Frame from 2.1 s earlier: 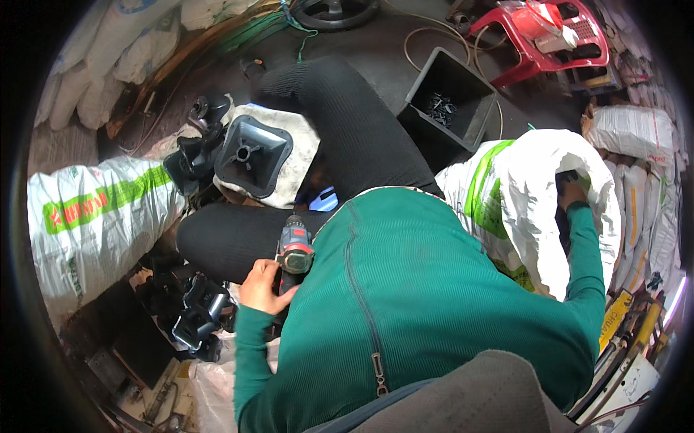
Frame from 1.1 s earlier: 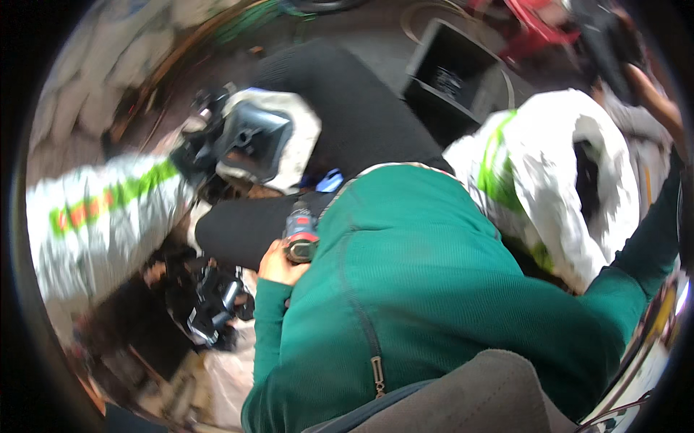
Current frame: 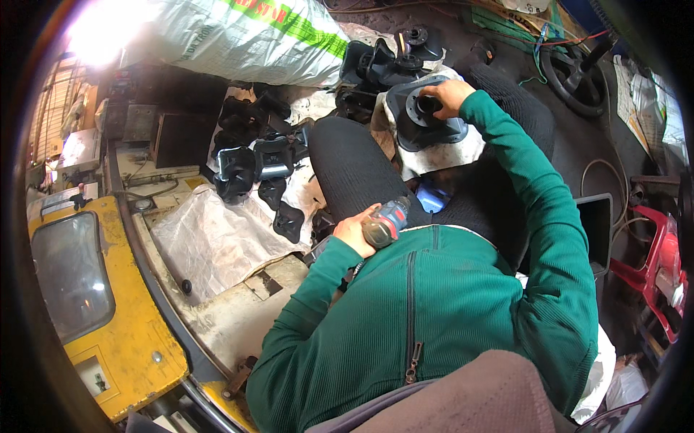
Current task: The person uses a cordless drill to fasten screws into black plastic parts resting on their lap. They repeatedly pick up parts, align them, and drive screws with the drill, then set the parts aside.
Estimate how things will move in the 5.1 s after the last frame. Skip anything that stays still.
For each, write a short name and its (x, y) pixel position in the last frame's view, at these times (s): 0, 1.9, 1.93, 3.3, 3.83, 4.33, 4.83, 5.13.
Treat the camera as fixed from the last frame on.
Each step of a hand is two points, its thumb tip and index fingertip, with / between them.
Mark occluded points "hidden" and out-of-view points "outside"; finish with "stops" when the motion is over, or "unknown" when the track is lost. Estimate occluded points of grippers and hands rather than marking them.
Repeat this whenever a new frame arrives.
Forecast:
blue and red cordless drill: (386, 222) (364, 177) (365, 175) (365, 85) (359, 84) (367, 87) (376, 96) (380, 94)
small screw: hidden (425, 151) (427, 151) (408, 90) (408, 95) (412, 95) hidden hidden
left hand: (384, 242)/(378, 209) (376, 205)/(367, 168) (377, 203)/(369, 164) (369, 110)/(364, 85) (365, 109)/(361, 94) (366, 111)/(361, 93) (377, 118)/(371, 99) (384, 116)/(374, 94)
right hand: (437, 110)/(422, 89) (434, 140)/(429, 144) (433, 141)/(429, 145) (431, 98)/(431, 107) (424, 100)/(428, 108) (427, 105)/(435, 111) stops

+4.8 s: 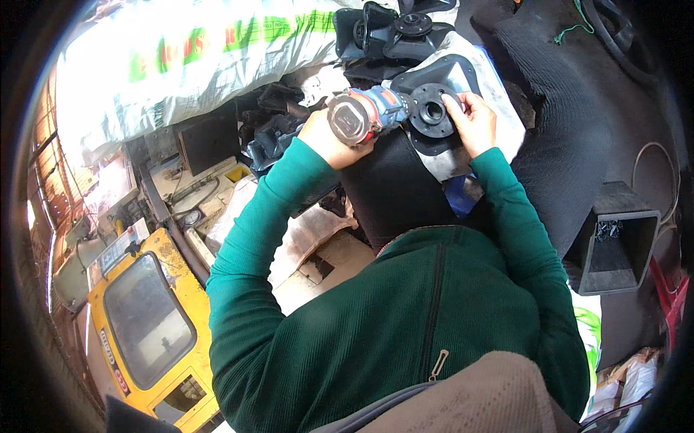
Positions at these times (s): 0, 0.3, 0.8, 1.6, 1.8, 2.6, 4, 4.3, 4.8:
blue and red cordless drill: (367, 113) (370, 111) (391, 201) (380, 205) (375, 202) (377, 196) (409, 130) (414, 139) (385, 155)
left hand: (372, 146)/(363, 116) (380, 143)/(365, 109) (398, 233)/(383, 196) (396, 243)/(377, 200) (391, 239)/(370, 197) (389, 230)/(381, 197) (405, 159)/(401, 134) (404, 162)/(412, 130) (399, 195)/(386, 149)
right hand: (445, 100)/(456, 103) (443, 96)/(456, 99) (490, 124)/(468, 108) (479, 134)/(452, 123) (470, 145)/(455, 136) (465, 146)/(458, 137) (446, 103)/(447, 104) (448, 106)/(446, 108) (472, 114)/(483, 77)

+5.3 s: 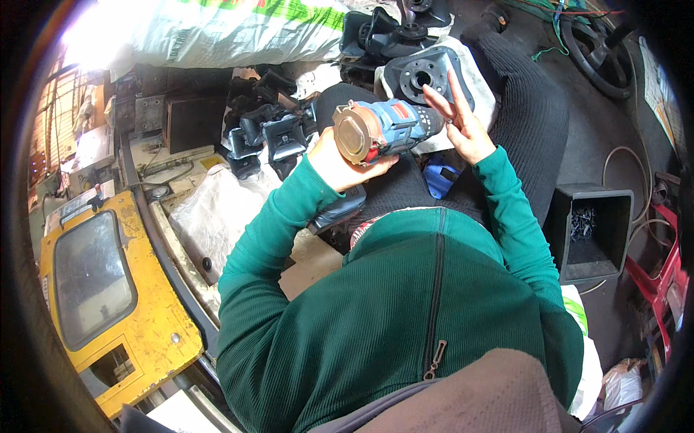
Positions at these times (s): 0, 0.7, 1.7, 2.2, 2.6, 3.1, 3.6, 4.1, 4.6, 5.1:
blue and red cordless drill: (384, 128) (379, 132) (371, 94) (378, 111) (360, 94) (354, 145) (349, 158) (357, 154) (363, 114) (354, 107)
left hand: (387, 169)/(381, 132) (376, 168)/(373, 137) (370, 121)/(362, 96) (367, 132)/(368, 110) (357, 114)/(363, 89) (360, 173)/(346, 145) (357, 180)/(353, 160) (369, 180)/(357, 148) (380, 148)/(368, 98) (369, 136)/(363, 111)
right hand: (454, 135)/(450, 74) (451, 136)/(432, 86) (426, 71)/(430, 69) (427, 76)/(432, 74) (421, 66)/(425, 65) (531, 139)/(532, 140) (525, 137)/(528, 140) (570, 137)/(572, 135) (451, 77)/(441, 75) (445, 75)/(437, 75)

